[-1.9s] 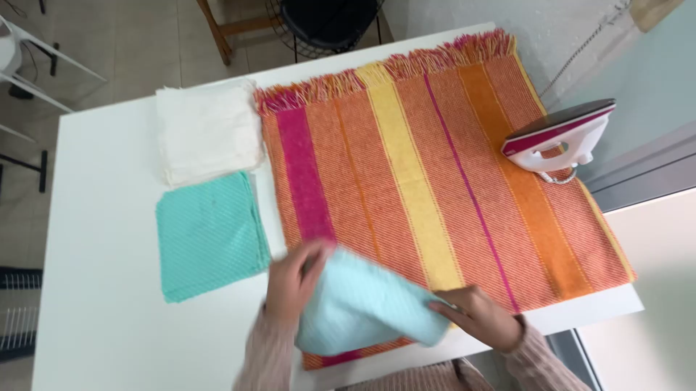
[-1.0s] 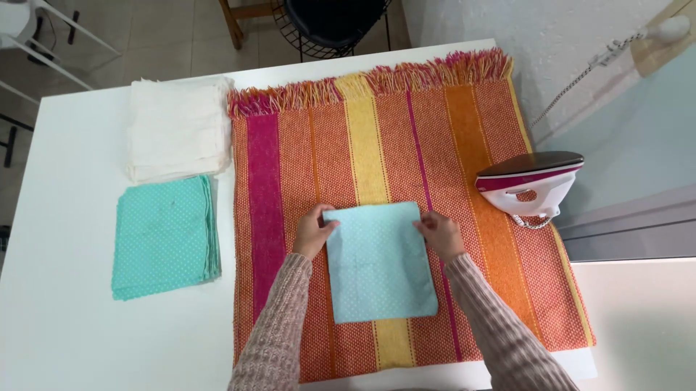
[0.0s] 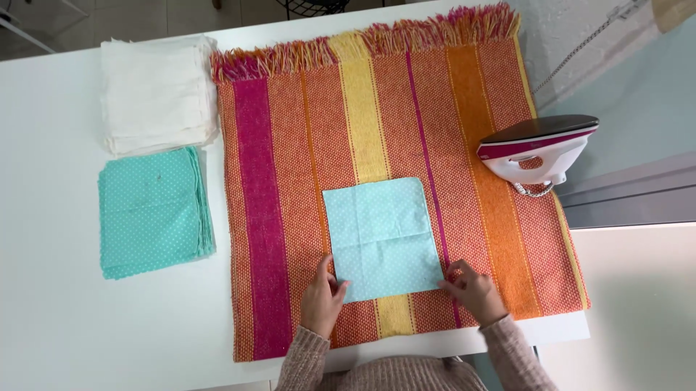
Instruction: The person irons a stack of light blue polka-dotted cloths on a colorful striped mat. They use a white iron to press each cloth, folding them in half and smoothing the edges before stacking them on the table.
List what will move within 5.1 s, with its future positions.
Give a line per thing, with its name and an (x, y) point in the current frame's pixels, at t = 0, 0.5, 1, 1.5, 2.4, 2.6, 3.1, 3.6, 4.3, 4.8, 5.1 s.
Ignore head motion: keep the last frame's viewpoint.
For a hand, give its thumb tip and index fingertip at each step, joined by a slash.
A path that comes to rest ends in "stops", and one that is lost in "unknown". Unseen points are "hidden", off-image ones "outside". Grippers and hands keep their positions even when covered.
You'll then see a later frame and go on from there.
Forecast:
light blue polka-dotted cloth: (382, 239) (383, 242) (381, 215) (382, 221) (384, 222) (382, 222) (381, 224) (381, 223) (383, 221) stops
white and magenta iron: (537, 152) (537, 152) (537, 152) (537, 152) (537, 152) (537, 152) (520, 166) (508, 271) (491, 274) (480, 274) (475, 274)
left hand: (348, 282)/(329, 255) (340, 205)/(312, 183) (380, 212)/(378, 201) (401, 272)/(418, 259) (423, 265)/(433, 262) (420, 266)/(432, 263) (420, 268)/(436, 262) (424, 269)/(433, 263) (413, 269)/(410, 260) (393, 272)/(390, 268) (368, 273)/(363, 272)
right hand: (443, 282)/(448, 271) (412, 190)/(418, 180) (417, 198)/(415, 198) (439, 268)/(435, 261) (442, 263)/(445, 257) (518, 209)/(539, 202) (513, 188)/(529, 193) (498, 283)/(504, 269) (484, 289)/(489, 273) (471, 291)/(478, 273) (466, 290)/(475, 274)

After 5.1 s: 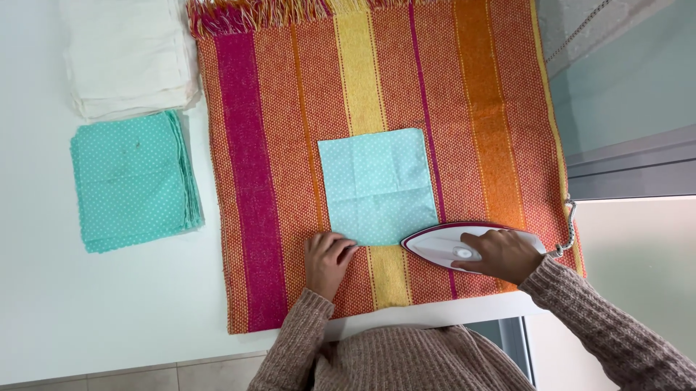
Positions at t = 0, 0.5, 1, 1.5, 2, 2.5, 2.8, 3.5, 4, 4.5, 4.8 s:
white and magenta iron: (469, 249) (459, 253) (447, 261) (491, 263) (482, 258) (467, 258) (457, 255) (436, 259) (425, 259) (408, 258) (402, 258)
left hand: (357, 245)/(352, 243) (352, 248)/(345, 249) (348, 249)/(342, 252) (381, 255)/(382, 239) (393, 242)/(386, 243) (392, 242)/(383, 244) (386, 242)/(379, 245) (362, 245)/(354, 248) (343, 250)/(338, 250) (337, 250)/(332, 252) (332, 251)/(325, 248)
right hand: (458, 261)/(467, 244) (451, 266)/(458, 247) (439, 278)/(445, 261) (489, 273)/(497, 254) (473, 267)/(483, 253) (455, 269)/(467, 255) (446, 269)/(458, 255) (425, 272)/(437, 257) (414, 272)/(427, 258) (394, 272)/(408, 258) (387, 273)/(400, 257)

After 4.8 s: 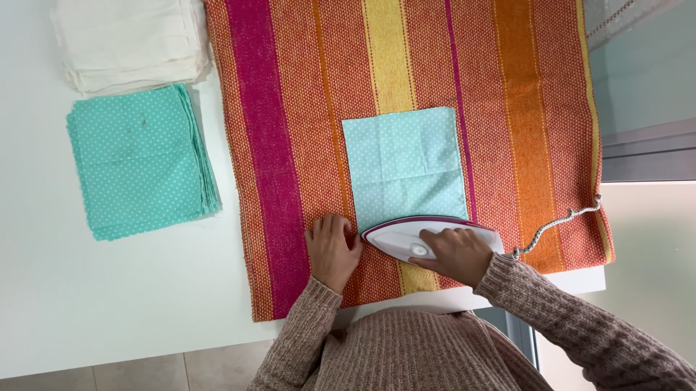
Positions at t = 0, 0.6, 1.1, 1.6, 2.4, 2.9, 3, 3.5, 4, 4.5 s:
light blue polka-dotted cloth: (405, 171) (410, 166) (410, 166) (410, 166) (410, 166) (410, 166) (410, 166) (404, 163) (445, 165) (396, 173)
white and magenta iron: (430, 243) (498, 240) (532, 238) (504, 239) (466, 237) (537, 208) (539, 203) (562, 209) stops
left hand: (354, 234)/(348, 231) (355, 238)/(346, 227) (400, 245)/(415, 231) (449, 264)/(444, 225) (386, 265)/(371, 230) (378, 241)/(367, 211) (372, 196)/(360, 168) (435, 117)/(438, 95) (382, 170)/(377, 162) (361, 227)/(358, 225)
right hand: (414, 258)/(426, 242) (490, 247)/(502, 233) (524, 245)/(540, 233) (494, 247)/(506, 236) (450, 247)/(458, 227) (534, 206)/(541, 189) (530, 194)/(547, 178) (459, 206)/(473, 182) (496, 153)/(494, 131) (361, 129)/(345, 106)

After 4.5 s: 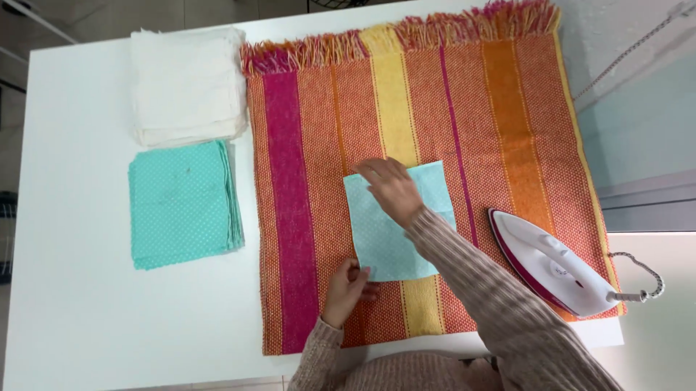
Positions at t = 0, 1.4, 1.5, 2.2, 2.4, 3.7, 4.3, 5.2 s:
white and magenta iron: (551, 266) (377, 231) (385, 241) (411, 224) (432, 235) (369, 268) (367, 223) (515, 260)
left hand: (368, 271)/(366, 269) (319, 215)/(313, 190) (317, 213)/(307, 189) (361, 222)/(357, 198) (356, 220)/(353, 196) (290, 236)/(287, 219) (286, 243)/(285, 224) (366, 283)/(368, 268)
right hand: (369, 183)/(356, 164) (372, 234)/(390, 224) (378, 242)/(396, 231) (400, 220)/(422, 215) (427, 228)/(447, 223) (366, 268)/(379, 250) (362, 220)/(379, 204) (512, 253)/(529, 254)

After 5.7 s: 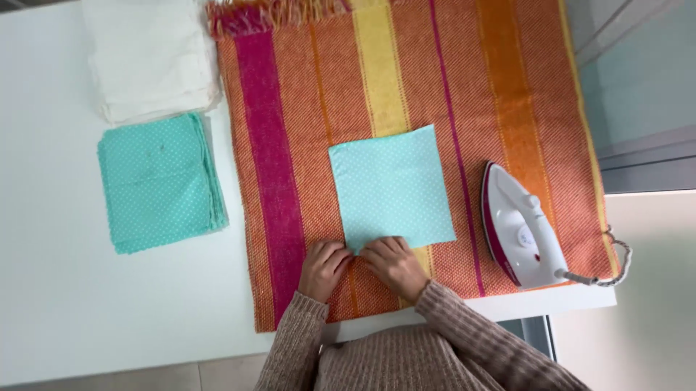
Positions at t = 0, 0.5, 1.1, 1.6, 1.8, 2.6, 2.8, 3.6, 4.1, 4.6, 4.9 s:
white and magenta iron: (520, 228) (520, 228) (520, 228) (520, 228) (520, 228) (520, 228) (520, 228) (520, 228) (520, 228) (521, 228) (524, 249)
left hand: (351, 253)/(350, 248) (349, 253)/(344, 255) (349, 253)/(344, 255) (348, 254)/(342, 255) (348, 252)/(341, 255) (346, 252)/(340, 255) (345, 250)/(339, 254) (441, 281)/(444, 248) (449, 279)/(446, 242) stops
right hand: (362, 259)/(362, 252) (359, 252)/(362, 249) (374, 252)/(376, 244) (444, 235)/(448, 232) (441, 238)/(445, 233) (444, 233)/(443, 233) (444, 234)/(447, 232) (443, 230)/(446, 226) (459, 224)/(453, 222) (516, 220)/(534, 226) (510, 263)/(523, 245)

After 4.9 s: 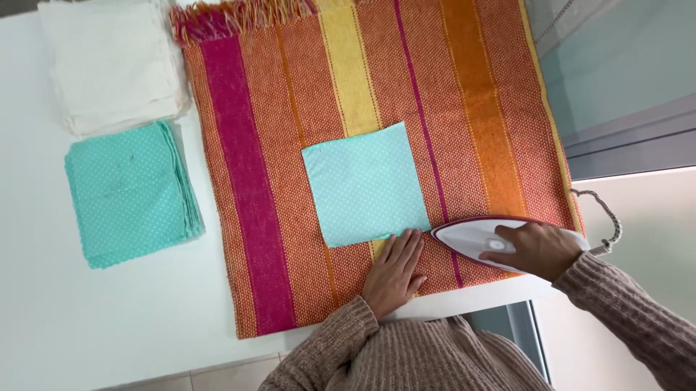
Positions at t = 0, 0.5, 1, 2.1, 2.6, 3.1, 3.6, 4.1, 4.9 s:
white and magenta iron: (501, 242) (497, 239) (491, 235) (462, 235) (456, 236) (441, 239) (414, 240) (386, 246) (372, 246)
left hand: (428, 275)/(420, 236) (427, 275)/(421, 237) (424, 276)/(415, 238) (385, 238)/(378, 227) (349, 247)/(343, 236) (334, 250)/(325, 241) (329, 252)/(322, 241) (304, 244)/(295, 229) (273, 248)/(273, 234)
right hand: (488, 257)/(501, 238) (484, 256)/(495, 231) (477, 253)/(488, 228) (449, 251)/(461, 235) (442, 254)/(457, 239) (429, 257)/(442, 239) (400, 260)/(415, 241) (370, 264)/(389, 248) (355, 263)/(376, 246)

